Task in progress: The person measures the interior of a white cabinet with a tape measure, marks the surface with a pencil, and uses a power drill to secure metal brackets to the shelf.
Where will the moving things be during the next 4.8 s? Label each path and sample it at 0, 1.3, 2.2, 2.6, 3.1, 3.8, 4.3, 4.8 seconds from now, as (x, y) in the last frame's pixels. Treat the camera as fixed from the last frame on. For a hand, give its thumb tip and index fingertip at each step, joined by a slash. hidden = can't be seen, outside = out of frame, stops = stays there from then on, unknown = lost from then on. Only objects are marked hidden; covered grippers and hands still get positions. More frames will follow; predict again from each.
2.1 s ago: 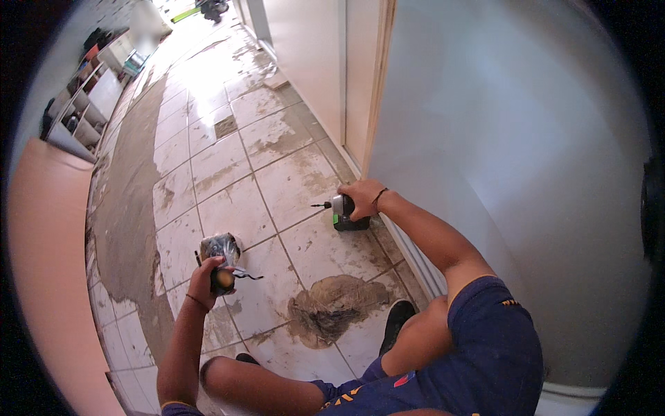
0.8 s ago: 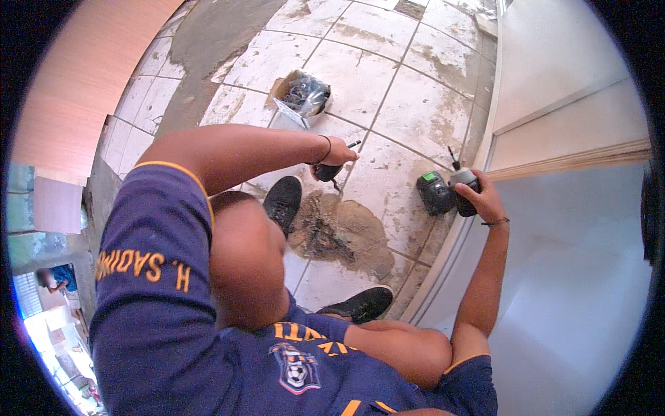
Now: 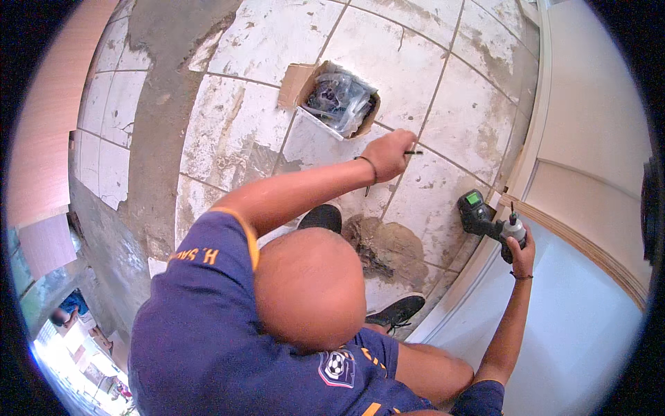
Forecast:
dark pencil: (412, 153) hidden hidden hidden (426, 104) (558, 214) (524, 191) (474, 154)
bunch of small metal brackets: hidden hidden hidden hidden (467, 163) (542, 270) (505, 265) hidden
left hand: (402, 151)/(410, 140) (336, 104)/(339, 95) (324, 91)/(314, 84) (320, 86)/(310, 82) (432, 126)/(421, 123) (552, 230)/(547, 218) (529, 201)/(525, 180) (489, 156)/(480, 151)
right hand: (510, 240)/(517, 223) (511, 242)/(518, 224) (504, 232)/(511, 216) (504, 234)/(510, 218) (523, 236)/(532, 219) (545, 247)/(537, 243) (500, 260)/(502, 250) (498, 249)/(499, 238)

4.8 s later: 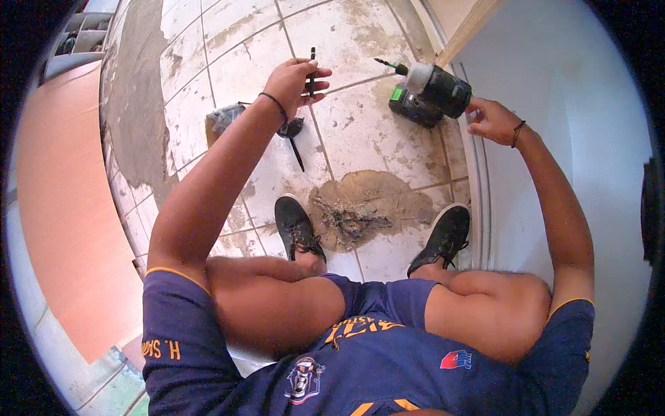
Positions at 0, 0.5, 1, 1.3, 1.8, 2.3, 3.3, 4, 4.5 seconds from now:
black tape measure with yellow blade: (291, 127) (297, 149) (306, 178) (468, 167) (537, 135) (553, 157) (552, 144) (567, 87) hidden
dark pencil: (312, 72) (319, 121) (325, 166) (459, 149) hidden hidden hidden hidden hidden
left hand: (321, 59)/(322, 62) (301, 141)/(299, 119) (320, 178)/(316, 175) (455, 211)/(442, 146) (526, 133)/(517, 90) (535, 142)/(523, 142) (572, 112)/(551, 127) (557, 96)/(537, 70) unknown
right hand: (474, 117)/(469, 106) (491, 76)/(487, 68) (505, 94)/(497, 87) (473, 183)/(452, 161) (545, 140)/(540, 119) (568, 136)/(568, 117) (550, 113)/(541, 101) (554, 115)/(551, 99) (506, 80)/(506, 76)

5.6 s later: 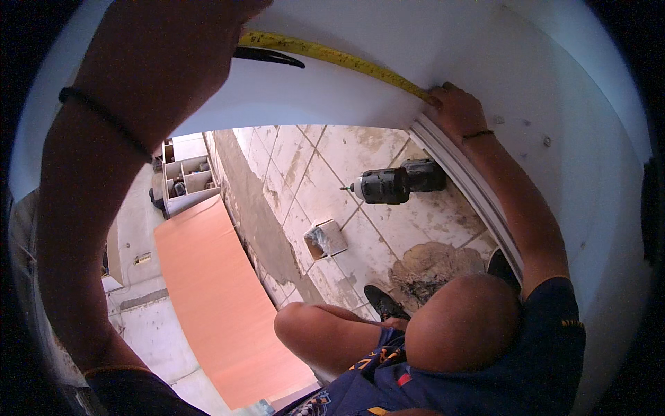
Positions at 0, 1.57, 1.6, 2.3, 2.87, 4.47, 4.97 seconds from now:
black tape measure with yellow blade: (223, 42) (227, 57) (226, 59) (234, 65) (234, 66) (210, 77) (211, 77)
dark pencil: hidden hidden hidden (451, 119) (367, 49) (349, 58) (349, 60)
left hand: (237, 21)/(227, 20) (209, 81)/(239, 43) (210, 81)/(241, 44) (227, 82)/(240, 49) (234, 91)/(222, 68) (193, 108)/(218, 70) (195, 98)/(222, 59)
right hand: (434, 99)/(434, 98) (431, 110)/(435, 107) (430, 110)/(433, 108) (439, 85)/(431, 83) (415, 24)/(390, 14) (300, 63)/(309, 49) (297, 69)/(303, 56)

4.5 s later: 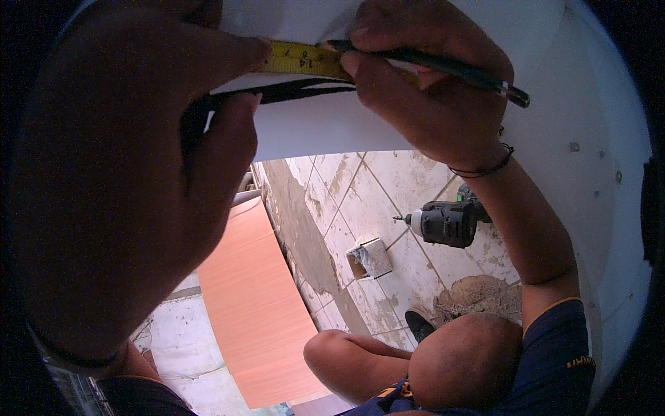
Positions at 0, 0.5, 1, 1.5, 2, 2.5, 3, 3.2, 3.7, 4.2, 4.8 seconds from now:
black tape measure with yellow blade: (213, 94) (212, 93) (236, 78) (228, 45) hidden hidden hidden hidden hidden hidden hidden
dark pencil: (431, 64) (428, 68) (440, 62) (537, 124) (592, 48) hidden hidden hidden hidden hidden hidden
left hand: (193, 140)/(222, 83) (191, 128)/(225, 64) (218, 95)/(261, 35) (222, 90)/(260, 20) unknown
right hand: (354, 67)/(368, 46) (348, 77)/(358, 57) (362, 62)/(379, 41) (479, 65)/(476, 40) unknown

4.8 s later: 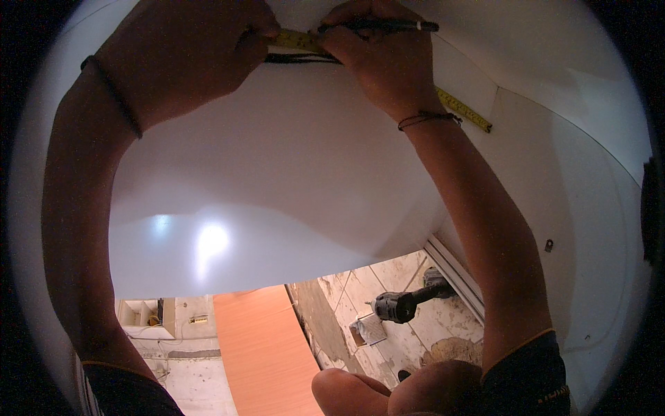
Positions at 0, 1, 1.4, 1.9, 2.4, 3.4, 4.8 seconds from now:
black tape measure with yellow blade: (253, 42) (233, 258) (343, 284) (514, 274) (504, 287) stops
dark pencil: (379, 25) (328, 248) (450, 240) (555, 224) (540, 206) stops
small cardboard box of hardware: (367, 331) (367, 331) (367, 331) (367, 331) (367, 331) (375, 328) (379, 320)
left hand: (258, 37)/(259, 36) (245, 260)/(245, 205) (380, 297)/(370, 238) (533, 280)/(523, 250) (431, 360)/(439, 348) (398, 325)/(396, 325) (401, 311)/(404, 309)
right hand: (328, 34)/(335, 32) (331, 236)/(330, 220) (385, 294)/(373, 264) (559, 229)/(552, 190) (568, 256)/(571, 221) (543, 379)/(565, 359) (375, 379)/(379, 365)

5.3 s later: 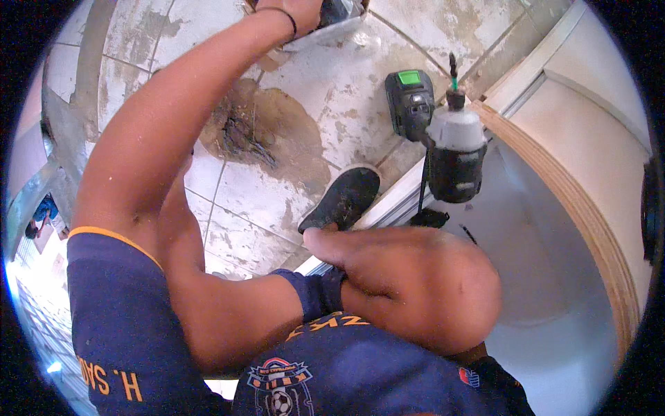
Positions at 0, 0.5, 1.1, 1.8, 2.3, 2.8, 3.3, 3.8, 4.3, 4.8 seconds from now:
black and green cordless drill: (445, 140) (445, 140) (445, 140) (445, 140) (445, 140) (445, 140) (445, 140) (462, 137) (491, 329) (496, 349)
small dark screws: hidden hidden hidden hidden hidden (285, 148) (310, 185) (354, 114) (506, 351) (509, 401)
left hand: (311, 7)/(313, 3) outside (311, 8)/(307, 6) outside outside (277, 126)/(285, 129) (310, 162)/(310, 170) (362, 80)/(366, 90) (540, 364)/(531, 359) (532, 413)/(524, 408)
right hand: (347, 293)/(313, 242) (354, 315)/(314, 289) (370, 349)/(324, 333) (356, 311)/(325, 287) (391, 326)/(384, 300) (460, 238)/(483, 241) (439, 160)/(467, 132) (423, 116)/(439, 98) (477, 287)/(487, 287) (486, 321)/(504, 308)

